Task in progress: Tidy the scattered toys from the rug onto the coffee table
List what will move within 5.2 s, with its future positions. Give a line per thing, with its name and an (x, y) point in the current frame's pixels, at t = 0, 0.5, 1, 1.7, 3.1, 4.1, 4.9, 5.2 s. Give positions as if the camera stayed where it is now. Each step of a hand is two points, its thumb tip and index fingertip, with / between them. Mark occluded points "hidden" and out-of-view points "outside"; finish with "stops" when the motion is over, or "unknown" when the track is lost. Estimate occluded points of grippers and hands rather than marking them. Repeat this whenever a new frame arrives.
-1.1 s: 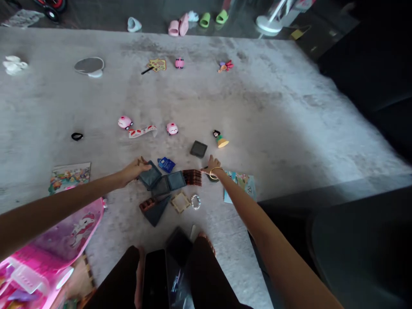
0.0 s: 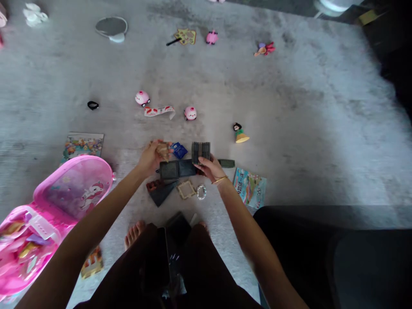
stack of dark square magnetic tiles: (201, 154) (175, 169) (176, 165) (168, 161) (153, 162) (173, 164) (165, 165) (171, 165)
tan triangular tiles: (164, 150) (150, 166) (151, 166) (145, 164) hidden (145, 166) (146, 168) (151, 168)
left hand: (160, 138)/(164, 142) (157, 167)/(156, 164) (156, 163)/(154, 160) (150, 163)/(148, 158) (157, 175)/(155, 167) (148, 165)/(145, 162) (149, 163)/(151, 162) (158, 176)/(157, 162)
right hand: (199, 159)/(201, 153) (190, 177)/(182, 155) (183, 178)/(189, 149) (182, 171)/(171, 145) (155, 175)/(146, 145) (172, 231)/(160, 224) (168, 179)/(162, 147) (180, 177)/(177, 151)

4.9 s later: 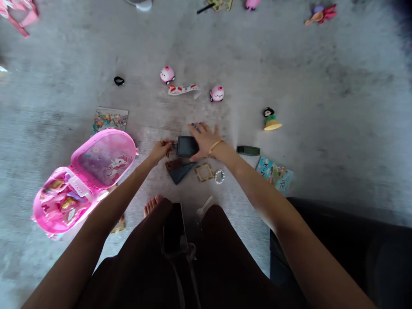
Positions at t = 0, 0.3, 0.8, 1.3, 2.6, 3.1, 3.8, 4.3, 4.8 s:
stack of dark square magnetic tiles: (189, 146) (195, 146) (194, 145) (194, 145) (210, 147) stops
stack of brown magnetic tiles: hidden hidden hidden hidden hidden (233, 163) (189, 200) (188, 187) hidden
tan triangular tiles: (169, 148) (173, 148) hidden hidden (195, 147) (208, 153) hidden hidden hidden
left hand: (173, 143)/(175, 143) (180, 157)/(180, 143) (185, 156)/(180, 138) (184, 156)/(181, 140) (199, 137)/(198, 136) (207, 150)/(210, 146) (184, 183)/(183, 184) (181, 174)/(187, 163) (177, 171)/(178, 159)
right hand: (191, 160)/(187, 127) (203, 159)/(202, 132) (199, 159)/(200, 133) (196, 155)/(198, 133) unknown

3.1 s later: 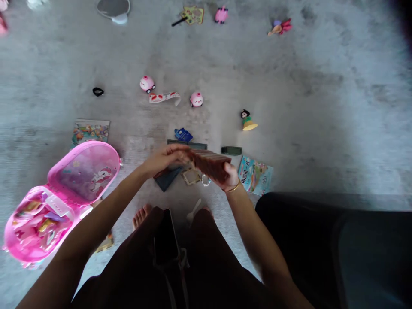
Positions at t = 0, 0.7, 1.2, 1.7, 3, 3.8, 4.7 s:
stack of brown magnetic tiles: (210, 165) (178, 204) (175, 191) hidden (178, 203) (192, 151) (192, 149)
dark triangular magnetic tiles: (167, 179) (167, 179) (167, 179) (167, 179) (154, 178) (160, 142) (173, 150)
brown notched toy wall piece: (155, 167) (155, 167) (155, 167) (155, 167) (155, 167) hidden (156, 157)
left hand: (184, 154)/(189, 149) (170, 188)/(170, 189) (167, 179)/(173, 167) (162, 176)/(163, 164) (150, 181)/(158, 172) (158, 145)/(164, 134) (154, 161)/(157, 140)
right hand: (225, 163)/(199, 153) (184, 215)/(174, 196) (173, 196)/(175, 182) (165, 196)/(163, 193) (184, 207)/(175, 190) (191, 164)/(194, 137) (224, 152)/(226, 147)

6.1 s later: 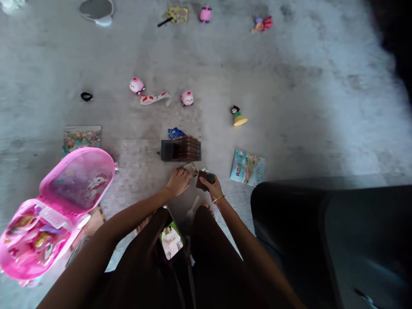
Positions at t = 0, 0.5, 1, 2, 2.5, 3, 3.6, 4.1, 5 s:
stack of dark square magnetic tiles: (181, 153) (181, 153) (181, 153) (181, 153) (179, 155) (182, 151) (191, 151) (192, 152) (185, 149)
stack of brown magnetic tiles: (187, 149) (187, 149) (183, 146) (181, 148) (187, 141) (173, 150) (178, 151) (176, 153) (174, 149)
dark triangular magnetic tiles: (168, 150) (168, 150) (178, 140) (190, 144) (197, 141) (203, 144) (203, 177) stops
brown notched toy wall piece: (202, 181) hidden hidden (211, 173) (211, 173) (211, 173) (211, 173) (206, 163) (198, 146)
dark green toy block: (207, 178) hidden hidden (217, 173) (217, 173) hidden hidden hidden hidden
beige square frame tile: (191, 169) (177, 179) (147, 156) (165, 151) (168, 149) hidden hidden hidden hidden
left hand: (189, 183)/(190, 176) (175, 191)/(175, 188) (148, 164)/(149, 165) (161, 162)/(165, 159) (172, 161)/(165, 134) (175, 164)/(167, 133) (180, 165)/(174, 137) (176, 168)/(167, 136) (174, 163)/(167, 138)
right hand: (200, 178)/(205, 176) (197, 165)/(211, 139) (167, 154)/(167, 137) (186, 151)/(183, 130) (189, 154)/(191, 126) (177, 165)/(175, 134) (222, 124)/(210, 131) unknown

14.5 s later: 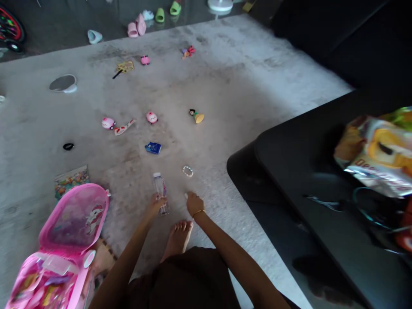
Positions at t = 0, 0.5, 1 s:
clear plastic bottle: (160, 192) (164, 184) hidden
small white toy spoon: (187, 197) (193, 184) hidden
left hand: (168, 196)/(164, 194) (169, 189)/(170, 187) unknown
right hand: (186, 199)/(187, 196) (190, 181)/(189, 182) unknown

